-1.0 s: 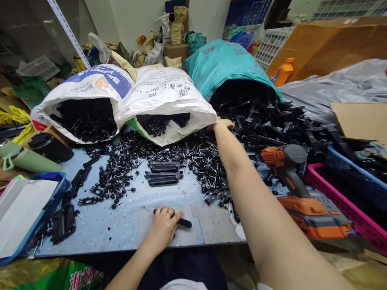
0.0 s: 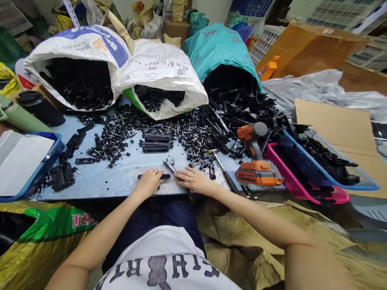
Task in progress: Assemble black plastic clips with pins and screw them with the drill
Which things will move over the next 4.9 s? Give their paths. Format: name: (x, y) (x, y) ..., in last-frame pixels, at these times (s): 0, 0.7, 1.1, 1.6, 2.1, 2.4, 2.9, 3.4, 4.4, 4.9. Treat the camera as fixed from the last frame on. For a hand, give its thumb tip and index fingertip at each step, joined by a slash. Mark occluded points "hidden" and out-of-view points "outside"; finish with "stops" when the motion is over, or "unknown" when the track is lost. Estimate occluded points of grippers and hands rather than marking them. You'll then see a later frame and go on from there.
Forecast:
black plastic clip body: (154, 176) (151, 177) (149, 180) (155, 177) (155, 177) (155, 177) (157, 177) (156, 177) (165, 201) (163, 204)
black plastic clip lever: (174, 170) (179, 185) (176, 183) (178, 181) (182, 180) (182, 180) (182, 180) (182, 180) (181, 202) (180, 206)
black-headed metal pin: hidden hidden hidden hidden hidden hidden (174, 141) (179, 146) hidden hidden
black-headed metal pin: hidden hidden hidden hidden (135, 165) (136, 177) hidden hidden hidden hidden
left hand: (162, 180)/(164, 172) (167, 183)/(166, 171) (166, 189)/(163, 177) (152, 155)/(152, 151) (137, 164)/(138, 160) (137, 175)/(140, 171) (143, 179)/(147, 175) (143, 178)/(145, 174) (166, 189)/(161, 192) (160, 186)/(159, 201)
right hand: (186, 183)/(178, 185) (178, 190)/(181, 185) (173, 187)/(176, 181) (176, 185)/(180, 180) (177, 139)/(174, 136) (174, 145)/(174, 141) (175, 145)/(173, 139) (179, 150)/(177, 147) (184, 196)/(187, 194) (180, 215)/(182, 199)

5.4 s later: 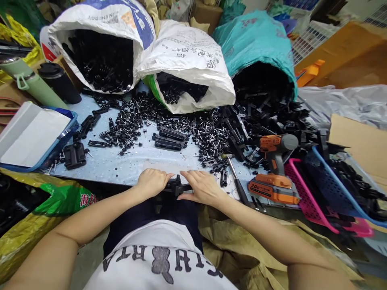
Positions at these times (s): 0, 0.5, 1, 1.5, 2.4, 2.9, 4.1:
black plastic clip body: (167, 185) (171, 181) (170, 179) (189, 209) (166, 151) stops
black plastic clip lever: (184, 189) (185, 184) (189, 185) (203, 212) hidden hidden hidden
black plastic clip body: hidden hidden hidden hidden hidden (185, 91) (181, 168)
short black plastic link: hidden hidden hidden hidden hidden (97, 106) (173, 166)
left hand: (172, 175)/(162, 180) (177, 172)/(166, 177) (176, 174)/(165, 177) (190, 223)/(194, 196) (110, 108)/(104, 105) (110, 110)/(107, 107) (172, 171)/(175, 160)
right hand: (179, 200)/(184, 178) (181, 188)/(182, 176) (187, 194)/(196, 181) (191, 182)/(181, 174) (174, 89)/(182, 89) (182, 96)/(185, 93) (181, 172)/(176, 159)

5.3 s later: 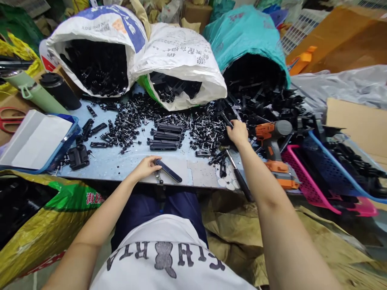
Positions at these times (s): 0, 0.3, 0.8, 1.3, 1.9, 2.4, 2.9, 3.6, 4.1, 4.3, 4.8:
black plastic clip body: (168, 171) (171, 166) (173, 167) (166, 170) (160, 172) (161, 171) (170, 168) stops
short black plastic link: (159, 176) (164, 174) (165, 174) hidden hidden hidden (163, 174) (165, 176) (167, 178) hidden hidden
black plastic clip lever: (227, 121) (225, 120) (197, 145) (186, 161) (185, 178) (187, 175) (194, 175) stops
black-headed metal pin: hidden hidden hidden hidden hidden hidden (197, 149) (185, 150) (185, 168) hidden hidden
black-headed metal pin: hidden hidden hidden hidden hidden hidden (144, 129) (155, 165) hidden hidden hidden
left hand: (162, 168)/(162, 160) (163, 166)/(159, 162) (163, 164)/(158, 164) (172, 173)/(175, 169) (180, 186)/(176, 169) (182, 184)/(177, 170) (147, 133)/(147, 131) (156, 167)/(159, 163) (167, 173)/(168, 166) (184, 182)/(183, 167) (185, 179)/(180, 169)
right hand: (228, 127)/(231, 123) (223, 125)/(226, 122) (201, 151)/(195, 150) (189, 166)/(192, 166) (183, 183)/(188, 180) (185, 178)/(190, 174) (195, 149)/(194, 146) (188, 149)/(188, 150) (187, 167)/(185, 168) (186, 169)/(183, 169) (188, 178)/(185, 167)

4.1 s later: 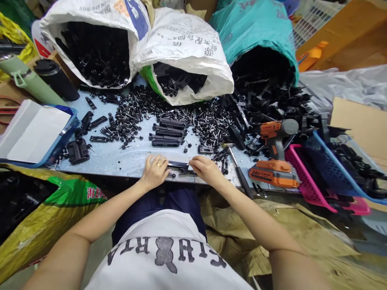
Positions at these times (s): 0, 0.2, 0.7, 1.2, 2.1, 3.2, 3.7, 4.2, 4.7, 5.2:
black plastic clip body: (174, 165) (173, 166) (173, 167) (173, 167) (176, 176) (166, 151) stops
black plastic clip lever: (195, 172) (193, 173) (194, 172) (192, 170) (188, 178) hidden hidden hidden hidden hidden
black plastic clip body: hidden hidden hidden hidden hidden (196, 106) (194, 162) (185, 166) (179, 160) (179, 172)
short black plastic link: (98, 122) (98, 122) (98, 122) (98, 122) (98, 122) (87, 119) (171, 163) (175, 158) (174, 160) hidden
left hand: (170, 170)/(171, 162) (187, 179)/(186, 163) (187, 175)/(183, 166) (187, 176)/(184, 166) (184, 193)/(185, 169) (101, 122)/(98, 120) (170, 167)/(171, 165) (174, 160)/(176, 150) (172, 162)/(174, 152) (174, 172)/(185, 169)
right hand: (191, 165)/(188, 165) (190, 166)/(186, 166) (191, 175)/(188, 164) (192, 176)/(186, 167) (172, 160)/(165, 152) (199, 112)/(202, 108) (198, 166)/(201, 155) (185, 156)/(180, 146) (176, 166)/(174, 150) (238, 117)/(242, 109)

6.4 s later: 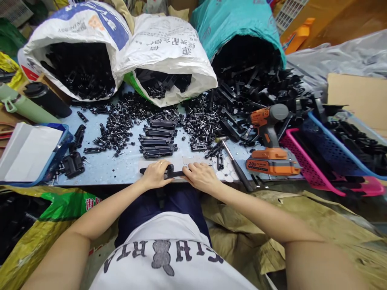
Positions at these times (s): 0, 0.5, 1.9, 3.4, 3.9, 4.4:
black plastic clip body: (157, 170) (157, 168) (161, 166) (164, 166) (164, 168) (158, 173)
black plastic clip lever: (184, 173) (183, 167) (180, 169) (182, 168) (183, 171) (192, 169)
left hand: (173, 179)/(171, 167) (177, 176)/(174, 162) (150, 163)/(146, 163) (179, 175)/(174, 164) (168, 176)/(167, 166) (165, 186)/(162, 183)
right hand: (182, 176)/(185, 171) (182, 171)/(186, 166) (178, 165)/(175, 165) (181, 174)/(175, 165) (182, 175)/(192, 168) (155, 182)/(149, 170)

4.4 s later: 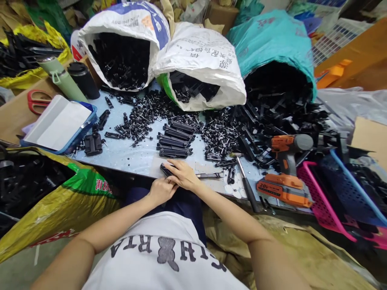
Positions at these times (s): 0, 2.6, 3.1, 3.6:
orange and grey cordless drill: (288, 168) (236, 120) (194, 100) hidden
black plastic clip body: (171, 172) (170, 162) stops
left hand: (176, 185)/(173, 181) (200, 143)/(191, 130) stops
right hand: (169, 179)/(165, 166) (218, 122)/(219, 119) (178, 109)/(182, 105) unknown

